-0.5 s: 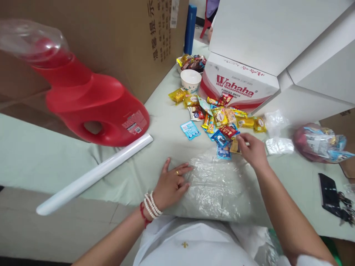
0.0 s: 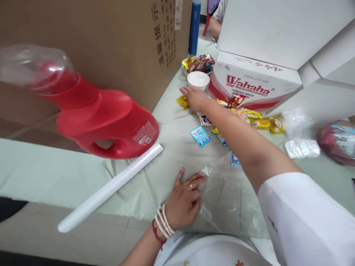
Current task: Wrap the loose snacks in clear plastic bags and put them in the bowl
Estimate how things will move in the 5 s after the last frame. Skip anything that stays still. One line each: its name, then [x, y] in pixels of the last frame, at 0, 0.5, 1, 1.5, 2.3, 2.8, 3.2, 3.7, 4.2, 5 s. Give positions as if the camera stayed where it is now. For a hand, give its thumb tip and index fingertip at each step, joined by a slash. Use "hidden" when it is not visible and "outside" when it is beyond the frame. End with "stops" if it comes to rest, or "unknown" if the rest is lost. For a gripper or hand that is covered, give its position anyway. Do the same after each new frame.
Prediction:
clear plastic sheet: [230, 198] [230, 198] [230, 198] [233, 192] [229, 183] [232, 177] [233, 177] [226, 184] [236, 185] [236, 184]
yellow wrapped cake: [183, 101] [233, 129] [235, 189] [237, 191] [233, 187] [229, 184] [231, 183] [225, 184] [228, 183] [233, 188]
left hand: [198, 201]/[197, 206] [194, 205]/[209, 184] [192, 212]/[211, 194] [203, 197]/[204, 190] [208, 199]/[209, 201] [197, 176]/[194, 173] [221, 192]/[232, 183] [189, 177]/[194, 173] [225, 183]/[227, 186] [228, 184]/[224, 187]
right hand: [190, 102]/[185, 94] [227, 141]/[226, 126] [241, 220]/[240, 195] [263, 201]/[253, 200] [252, 180]/[249, 185] [228, 157]/[224, 147] [229, 153]/[226, 154] [234, 196]/[217, 188] [232, 200]/[223, 200] [227, 209]/[231, 185]

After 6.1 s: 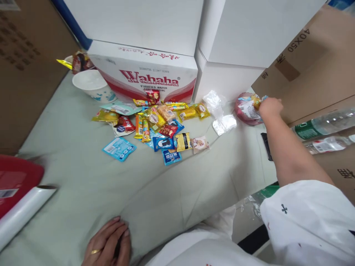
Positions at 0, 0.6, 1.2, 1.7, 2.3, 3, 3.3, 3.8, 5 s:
clear plastic sheet: [225, 124] [223, 126] [178, 185] [187, 180] [180, 194] [164, 188] [154, 213] [169, 194] [167, 197]
left hand: [127, 235]/[130, 228] [122, 244]/[127, 233] [168, 199]/[166, 200] [178, 213]/[167, 191] [166, 199]/[168, 205] [162, 210]/[166, 207] [129, 238]/[140, 238] [133, 202]/[118, 197] [137, 201]/[141, 202]
right hand: [257, 90]/[256, 99] [224, 130]/[222, 129] [188, 187]/[193, 184] [192, 179]/[200, 180] [188, 196]/[190, 193] [171, 229]/[159, 228] [184, 216]/[186, 175] [183, 192]/[183, 190] [181, 185]/[185, 182]

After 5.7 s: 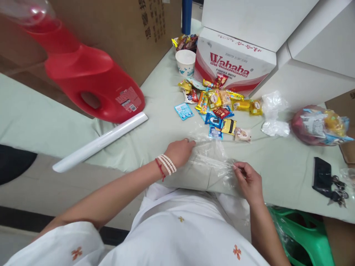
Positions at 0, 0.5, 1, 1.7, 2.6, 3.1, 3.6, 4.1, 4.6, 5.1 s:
clear plastic sheet: [212, 163] [208, 165] [209, 159] [209, 159] [209, 159] [213, 162] [214, 157] [208, 157] [207, 159] [209, 155]
yellow cake packet with oval label: [215, 98] [215, 98] [215, 98] [219, 127] [211, 155] [211, 155] [211, 155] [211, 155] [205, 155] [209, 156]
left hand: [190, 149]/[192, 148] [196, 166]/[199, 149] [188, 166]/[190, 146] [188, 167]/[189, 144] [177, 170]/[192, 159] [176, 173]/[194, 165] [178, 172]/[190, 160] [178, 176]/[191, 166] [183, 176]/[192, 162] [184, 160]/[187, 162]
right hand: [234, 168]/[233, 168] [223, 151]/[223, 149] [240, 114]/[238, 118] [223, 134]/[220, 120] [225, 183]/[218, 174] [237, 181]/[229, 176] [230, 147]/[233, 149] [221, 148]/[218, 149] [210, 154]/[208, 152] [232, 176]/[226, 177]

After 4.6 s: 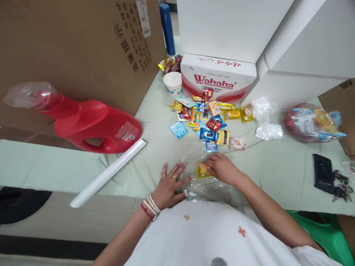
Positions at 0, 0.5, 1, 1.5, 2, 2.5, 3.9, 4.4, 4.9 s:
clear plastic sheet: [206, 174] [208, 169] [208, 164] [206, 162] [206, 164] [207, 168] [222, 160] outside hidden
yellow cake packet with oval label: [204, 170] [208, 171] [207, 169] [209, 169] [203, 166] [203, 168] [219, 160] outside hidden
left hand: [186, 193]/[192, 178] [185, 178]/[188, 179] [184, 168]/[183, 173] [196, 175]/[204, 168] [195, 172]/[200, 170] [191, 166]/[191, 170] [213, 177]/[215, 168] unknown
right hand: [208, 169]/[207, 167] [231, 189]/[226, 190] [233, 174]/[226, 171] [208, 151]/[207, 140] [212, 175]/[202, 172] [209, 177]/[200, 176] [219, 167]/[214, 159] outside unknown

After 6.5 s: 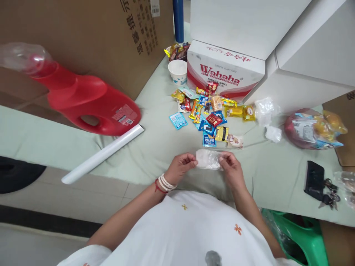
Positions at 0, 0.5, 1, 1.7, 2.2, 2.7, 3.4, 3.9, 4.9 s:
clear plastic sheet: [209, 159] [206, 160] [211, 164] [217, 153] [203, 159] [195, 162] [206, 157] [212, 171] [212, 171]
dark blue cookie packet: [207, 128] [207, 128] [207, 128] [207, 128] [207, 128] [207, 128] [207, 128] [207, 128] [210, 139]
left hand: [200, 163]/[196, 164] [193, 162]/[192, 164] [192, 175]/[192, 173] [201, 169]/[200, 165] [198, 158]/[196, 160] [188, 151]/[182, 148] [189, 152]/[190, 145] [194, 168]/[196, 152] [195, 168]/[197, 153]
right hand: [220, 158]/[222, 156] [215, 164]/[216, 164] [230, 151]/[231, 154] [232, 144]/[235, 141] [206, 160]/[209, 159] [206, 155]/[208, 158] [226, 150]/[227, 153] [252, 154]/[252, 158] [213, 147]/[212, 148]

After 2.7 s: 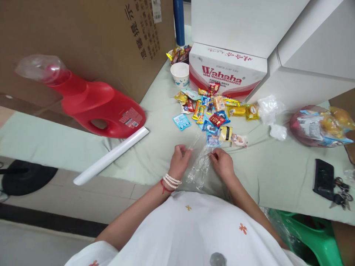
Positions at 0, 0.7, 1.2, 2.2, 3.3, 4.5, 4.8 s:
clear plastic sheet: [200, 163] [211, 157] [217, 171] stops
dark blue cookie packet: [211, 129] [211, 129] [211, 129] [214, 138] [210, 159] stops
red candy packet: [214, 89] [214, 89] [214, 89] [214, 89] [214, 89] [217, 99] [211, 102]
yellow and black snack packet: [225, 134] [225, 134] [225, 134] [225, 130] [229, 142] stops
yellow snack stick: [201, 115] [201, 115] [201, 115] [201, 115] [201, 120] [201, 127] [201, 127]
left hand: [192, 151]/[187, 149] [194, 152]/[195, 145] [199, 168]/[200, 152] stops
right hand: [210, 154]/[213, 158] [230, 149]/[231, 152] [257, 153]/[257, 156] [217, 146]/[217, 147] [214, 118]/[212, 115] [221, 102]/[221, 104] [212, 103]/[214, 102]

